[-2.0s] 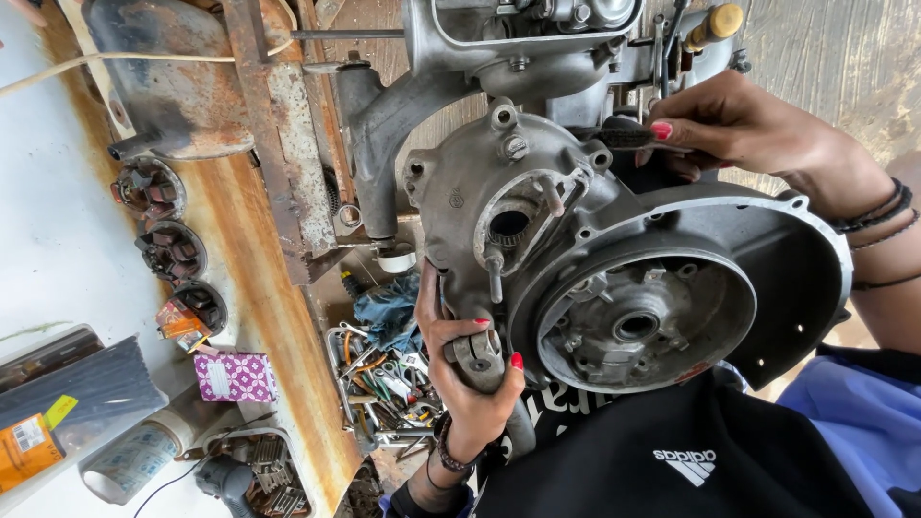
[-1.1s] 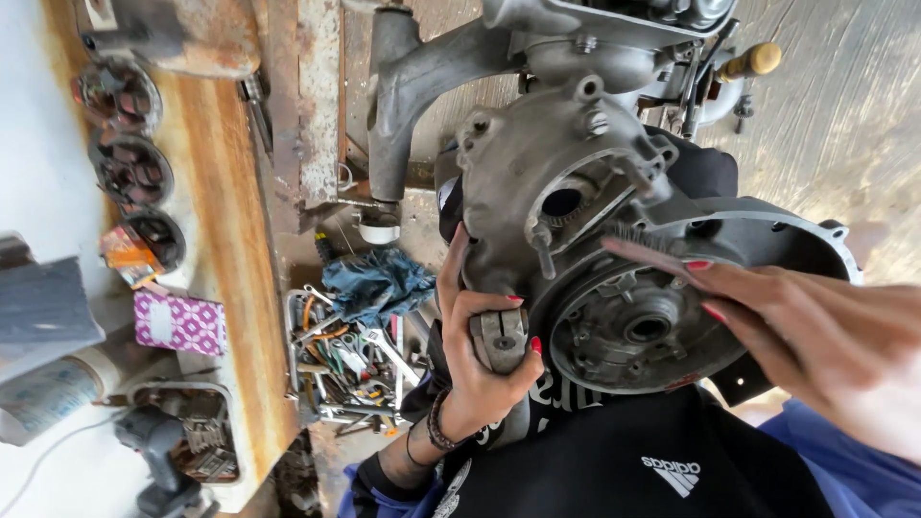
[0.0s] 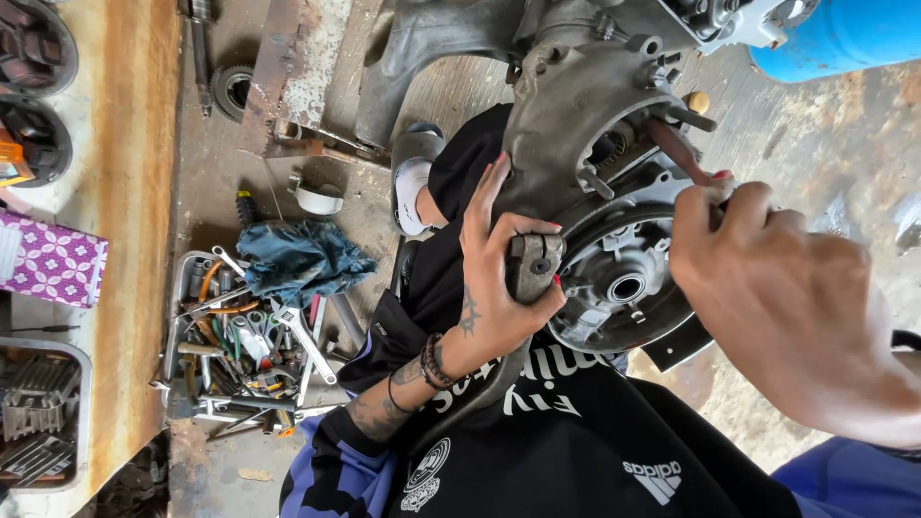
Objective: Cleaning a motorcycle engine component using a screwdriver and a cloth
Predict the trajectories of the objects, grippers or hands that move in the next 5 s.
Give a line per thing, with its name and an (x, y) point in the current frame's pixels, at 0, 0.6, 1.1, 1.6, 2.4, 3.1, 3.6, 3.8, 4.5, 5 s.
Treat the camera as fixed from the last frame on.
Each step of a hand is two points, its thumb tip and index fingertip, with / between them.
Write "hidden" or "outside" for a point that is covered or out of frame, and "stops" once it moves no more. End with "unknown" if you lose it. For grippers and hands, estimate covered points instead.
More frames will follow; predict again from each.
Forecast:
red-handled wire brush: (712, 184) (733, 137) (694, 176) (804, 222) (655, 269) (667, 286) (669, 311) (667, 281) (662, 321) (668, 324)
grey metal motorcycle engine: (604, 158) (596, 161) (606, 155) (645, 171) (649, 172) (663, 172) (658, 169) (653, 169) stops
left hand: (557, 279)/(554, 233) (555, 283)/(550, 232) (552, 275)/(549, 230) (566, 261)/(550, 224) (563, 247)/(537, 202) (575, 250)/(551, 203) (569, 247)/(545, 201) (564, 250)/(534, 203) (556, 248)/(529, 203) (557, 247)/(531, 202)
right hand: (726, 195)/(748, 243) (747, 144)/(765, 124) (706, 184)/(720, 184) (823, 232)/(834, 222) (659, 286)/(656, 268) (666, 304)/(669, 262) (664, 335)/(671, 296) (652, 301)/(663, 266) (652, 345)/(658, 306) (659, 356)/(663, 313)

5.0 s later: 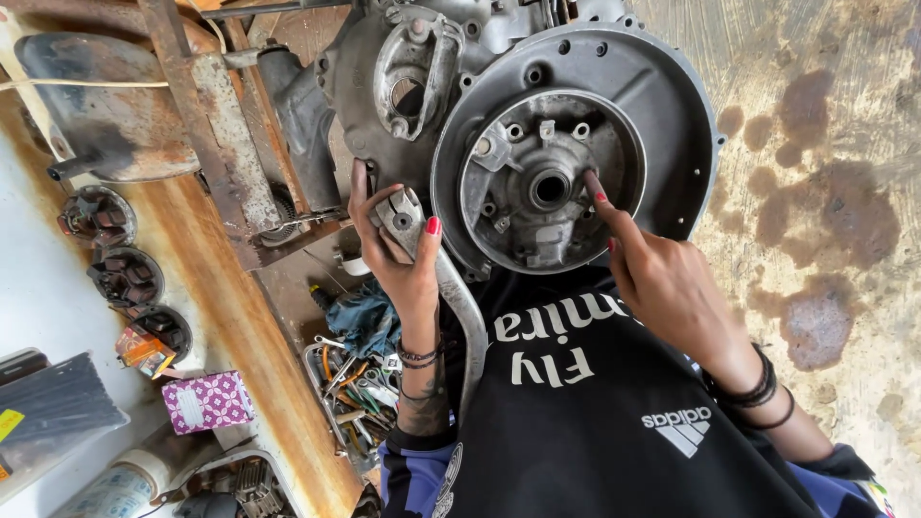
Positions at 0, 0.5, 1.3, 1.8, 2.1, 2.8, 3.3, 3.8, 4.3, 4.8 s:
red-handled wire brush: (609, 216) (616, 174) (609, 179) (587, 160) (582, 131) (568, 129) (569, 129) (566, 181) (553, 157) (551, 197)
grey metal motorcycle engine: (472, 98) (475, 99) (471, 104) (470, 107) (470, 111) stops
left hand: (435, 217)/(398, 194) (432, 220)/(375, 179) (432, 220)/(389, 183) (433, 222)/(392, 187) (432, 221)/(399, 192) stops
right hand: (618, 251)/(597, 208) (622, 190)/(603, 168) (620, 194)/(599, 173) (602, 165)/(574, 155) (556, 167)/(538, 174) (568, 135)/(538, 164) (524, 145)/(531, 145) (582, 177)/(542, 169) (566, 158)/(547, 159) (566, 199)/(547, 203)

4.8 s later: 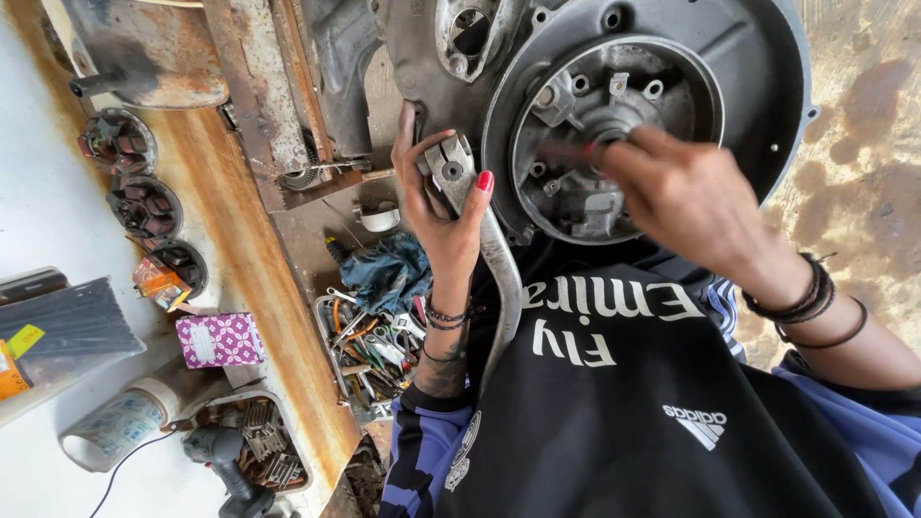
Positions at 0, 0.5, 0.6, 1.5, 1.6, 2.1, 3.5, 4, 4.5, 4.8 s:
red-handled wire brush: (612, 160) (634, 199) (628, 205) (628, 234) (622, 238) (700, 225) (655, 199) (716, 171) (657, 162) (653, 165)
left hand: (485, 171)/(450, 138) (487, 175)/(452, 139) (485, 174)/(447, 134) (487, 175)/(452, 139) (487, 176)/(453, 141) (485, 173)/(451, 138) (484, 178)/(440, 129) (480, 173)/(417, 119) (483, 173)/(428, 125) (481, 172)/(419, 120)
right hand: (628, 163)/(607, 166) (644, 205)/(628, 188) (673, 207)/(622, 195) (639, 239)/(616, 225) (631, 248)/(620, 230) (695, 234)/(676, 217) (650, 201)/(641, 193) (736, 174)/(723, 129) (649, 185)/(646, 148) (650, 185)/(644, 145)

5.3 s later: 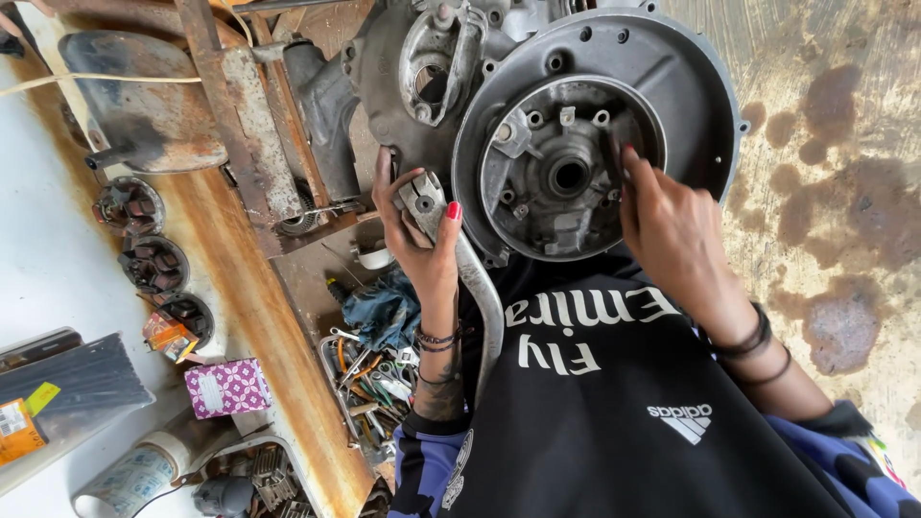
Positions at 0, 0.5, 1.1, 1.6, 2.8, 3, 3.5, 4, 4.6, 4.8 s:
red-handled wire brush: (627, 180) (635, 187) (572, 135) (610, 135) (594, 138) (591, 150) (506, 239) (531, 281) (529, 273) (507, 254)
right hand: (630, 192)/(622, 161) (618, 195)/(605, 165) (576, 127)/(539, 88) (578, 147)/(558, 139) (552, 150)/(538, 149) (555, 158)/(537, 164) (494, 248)/(480, 226) (536, 289)/(542, 284) (537, 278)/(540, 263) (510, 264)/(506, 248)

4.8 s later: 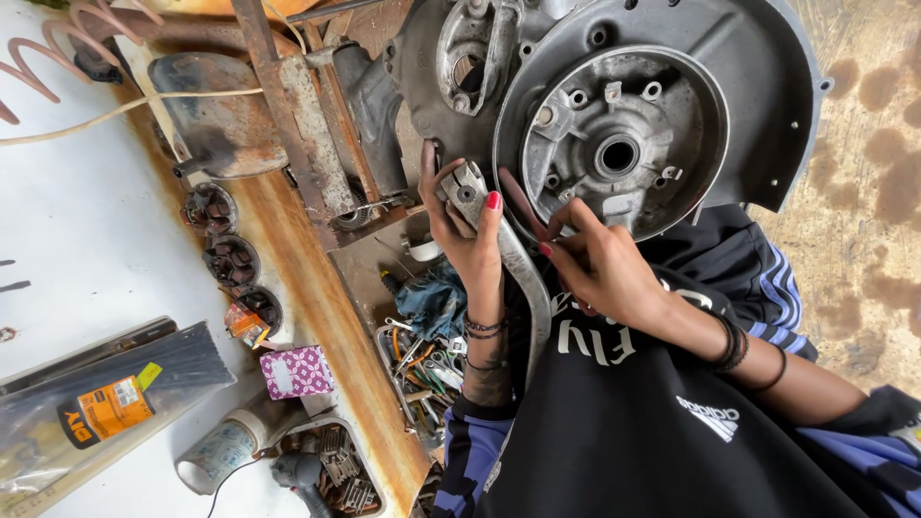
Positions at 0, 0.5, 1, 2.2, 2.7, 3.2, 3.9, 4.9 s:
red-handled wire brush: (547, 242) (572, 276) (541, 231) (546, 254) (589, 156) (568, 103) outside (727, 1)
left hand: (498, 191)/(436, 152) (495, 192)/(435, 154) (495, 194)/(455, 159) (491, 194)/(430, 155) (494, 194)/(435, 154) (492, 202)/(461, 172) stops
right hand: (551, 252)/(546, 236) (586, 310)/(567, 268) (552, 260)/(537, 224) (556, 281)/(547, 254) (587, 189)/(567, 139) (572, 113)/(587, 96) outside (684, 11)/(797, 8)

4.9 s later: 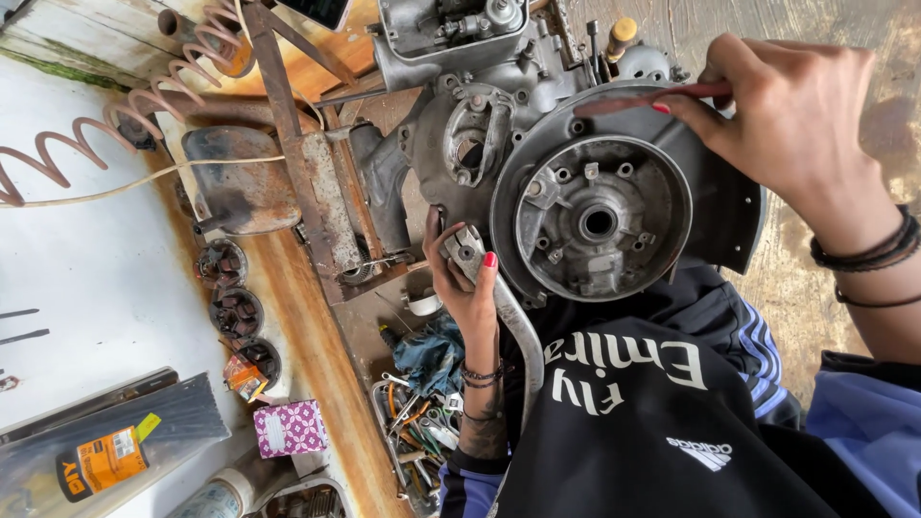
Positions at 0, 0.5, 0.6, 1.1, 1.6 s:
red-handled wire brush: (676, 95) (749, 115) (765, 118) (750, 87) (725, 108)
left hand: (490, 253)/(463, 229) (490, 248)/(463, 225) (489, 247)/(465, 226) (490, 237)/(456, 217) (482, 237)/(440, 217)
right hand: (643, 101)/(732, 101) (773, 113)/(792, 77) (815, 97)/(805, 94) (814, 75)/(800, 76) (781, 102)/(775, 96)

